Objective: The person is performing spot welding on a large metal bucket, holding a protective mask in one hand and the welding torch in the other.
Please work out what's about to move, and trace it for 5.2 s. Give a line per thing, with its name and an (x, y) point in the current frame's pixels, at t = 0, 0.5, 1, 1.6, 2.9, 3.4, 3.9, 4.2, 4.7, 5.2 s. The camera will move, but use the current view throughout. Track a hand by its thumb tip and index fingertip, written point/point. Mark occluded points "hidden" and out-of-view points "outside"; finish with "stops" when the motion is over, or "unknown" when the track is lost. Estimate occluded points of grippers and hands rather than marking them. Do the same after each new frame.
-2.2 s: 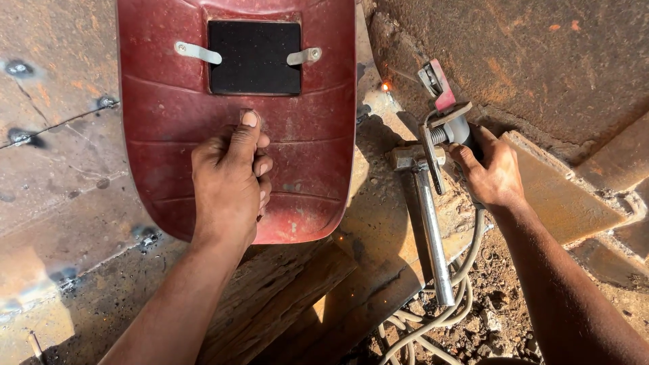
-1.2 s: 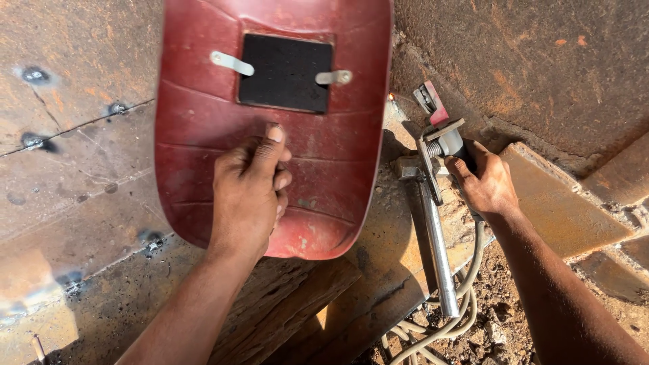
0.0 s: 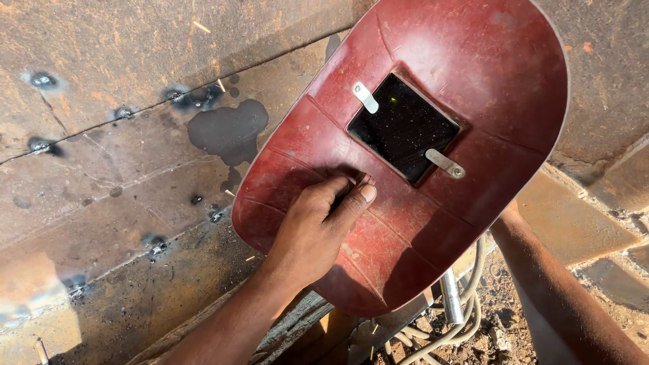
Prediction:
red welding mask: (398, 152) (302, 114) (265, 114) (283, 118) (404, 151) (296, 112) (265, 113) (285, 116) (408, 151) (416, 154)
welding electrode holder: hidden (450, 133) (449, 140) (444, 143) hidden (448, 132) (439, 142) (439, 141) hidden hidden
left hand: (372, 190)/(365, 204) (300, 142)/(305, 171) (268, 133)/(280, 168) (285, 139)/(294, 172) (378, 190)/(374, 201) (298, 144)/(305, 172) (268, 133)/(279, 168) (284, 139)/(294, 174) (375, 188)/(372, 199) (385, 194)/(383, 201)
right hand: (460, 164)/(461, 151) (454, 152)/(455, 136) (451, 157)/(454, 156) (447, 160)/(453, 157) (452, 165)/(456, 143) (450, 150)/(455, 131) (442, 158)/(447, 152) (442, 158)/(448, 154) (457, 166)/(459, 154) (455, 166)/(456, 152)

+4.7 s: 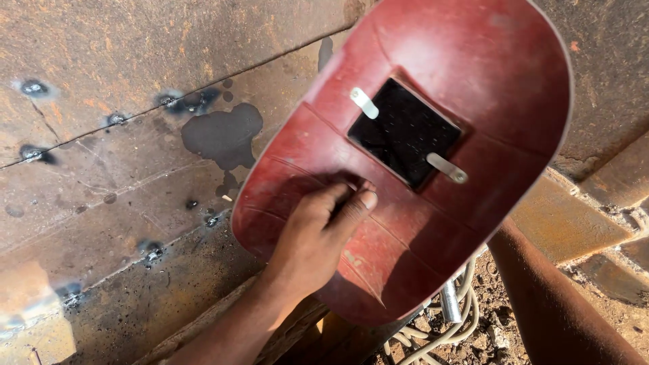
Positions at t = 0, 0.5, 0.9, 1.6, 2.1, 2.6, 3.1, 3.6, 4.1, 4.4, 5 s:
red welding mask: (400, 156) (408, 160) (409, 163) (484, 153) (326, 131) (228, 131) (236, 131) (283, 138) (339, 157) stops
welding electrode holder: hidden hidden hidden hidden (493, 154) (408, 142) (407, 147) (413, 146) hidden hidden hidden
left hand: (368, 194)/(365, 204) (379, 200)/(377, 207) (378, 201)/(375, 206) (486, 160)/(479, 190) (328, 154)/(334, 173) (236, 151)/(246, 176) (244, 149)/(252, 172) (279, 161)/(285, 182) (323, 184)/(321, 206) stops

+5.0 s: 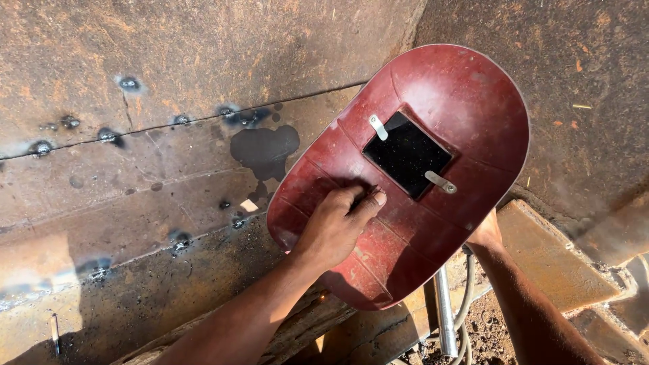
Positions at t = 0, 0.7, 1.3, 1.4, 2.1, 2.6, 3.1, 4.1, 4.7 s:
red welding mask: (400, 174) (312, 128) (313, 131) (315, 131) (374, 151) (418, 174) (415, 172) (322, 126) (317, 127)
left hand: (383, 194)/(372, 217) (314, 145)/(315, 174) (316, 145)/(318, 173) (317, 145)/(319, 174) (362, 171)/(358, 190) (399, 199)/(389, 209) (398, 195)/(388, 207) (325, 148)/(325, 173) (319, 143)/(320, 172)
right hand: (441, 208)/(451, 192) (445, 193)/(454, 182) (447, 195)/(448, 194) (447, 194)/(449, 192) (447, 191)/(455, 188) (473, 206)/(480, 196) (479, 205)/(485, 190) (450, 188)/(452, 181) (445, 188)/(447, 187)

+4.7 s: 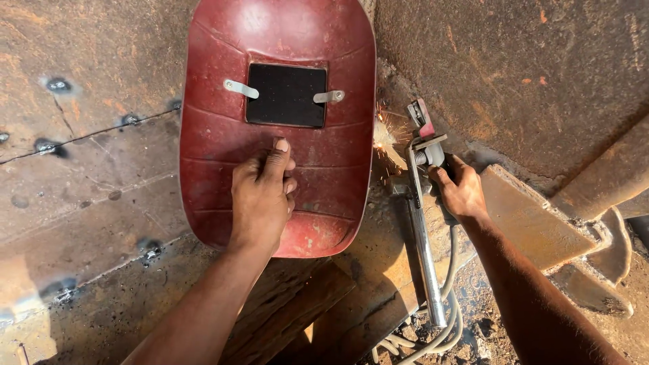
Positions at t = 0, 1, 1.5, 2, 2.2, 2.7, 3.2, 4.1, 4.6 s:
red welding mask: (279, 124) (389, 148) (397, 153) (386, 149) (317, 125) (286, 123) (291, 126) (403, 157) (402, 155)
left hand: (283, 141)/(290, 172) (364, 178)/(362, 189) (371, 187)/(368, 193) (362, 181)/(359, 189) (318, 156)/(321, 179) (289, 143)/(296, 173) (294, 145)/(300, 174) (378, 188)/(372, 199) (375, 188)/(369, 200)
right hand: (433, 168)/(435, 166) (436, 161)/(442, 167) (431, 167)/(433, 164) (436, 169)/(435, 160) (435, 160)/(437, 145) (431, 163)/(437, 156) (428, 164)/(439, 157) (436, 165)/(440, 165) (434, 163)/(437, 158)

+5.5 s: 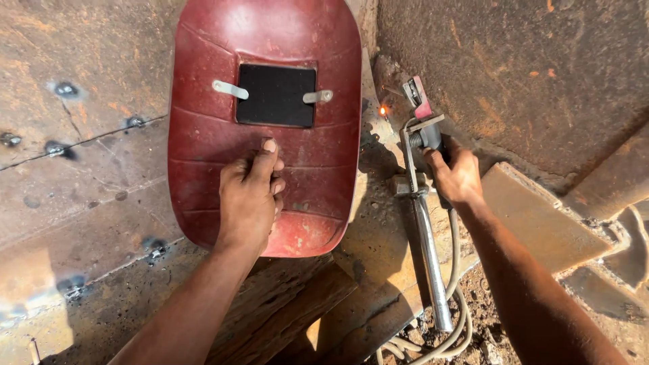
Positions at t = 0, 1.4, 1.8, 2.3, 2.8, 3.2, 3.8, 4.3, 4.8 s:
red welding mask: (267, 124) (358, 144) (358, 144) (354, 141) (256, 121) (258, 120) (313, 126) (380, 149) (374, 148)
left hand: (270, 141)/(278, 172) (339, 173)/(337, 194) (340, 174)/(336, 197) (337, 170)/(335, 194) (266, 137)/(274, 167) (263, 136)/(271, 168) (303, 150)/(308, 171) (352, 185)/(349, 194) (349, 182)/(347, 189)
right hand: (431, 152)/(440, 137) (419, 154)/(420, 146) (417, 159)/(423, 136) (418, 162)/(424, 150) (428, 154)/(435, 141) (426, 155)/(435, 144) (423, 151)/(434, 146) (433, 154)/(438, 147) (440, 155)/(437, 146)

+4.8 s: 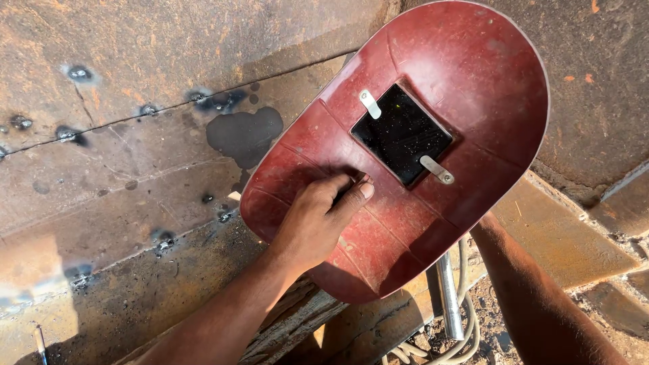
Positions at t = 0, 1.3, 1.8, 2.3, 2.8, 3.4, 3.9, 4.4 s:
red welding mask: (396, 154) (290, 125) (296, 125) (393, 157) (386, 154) (369, 143) (273, 119) (263, 116)
left hand: (370, 187)/(364, 194) (291, 140)/(298, 171) (296, 142)/(302, 174) (367, 187)/(361, 203) (364, 184)/(357, 204) (351, 172)/(348, 193) (279, 134)/(288, 169) (272, 130)/(281, 164)
right hand: (452, 164)/(448, 154) (442, 158)/(450, 148) (436, 158)/(446, 148) (434, 157)/(440, 155) (438, 163)/(436, 158) (445, 157)/(443, 149) (444, 157)/(450, 143) (452, 161)/(455, 150)

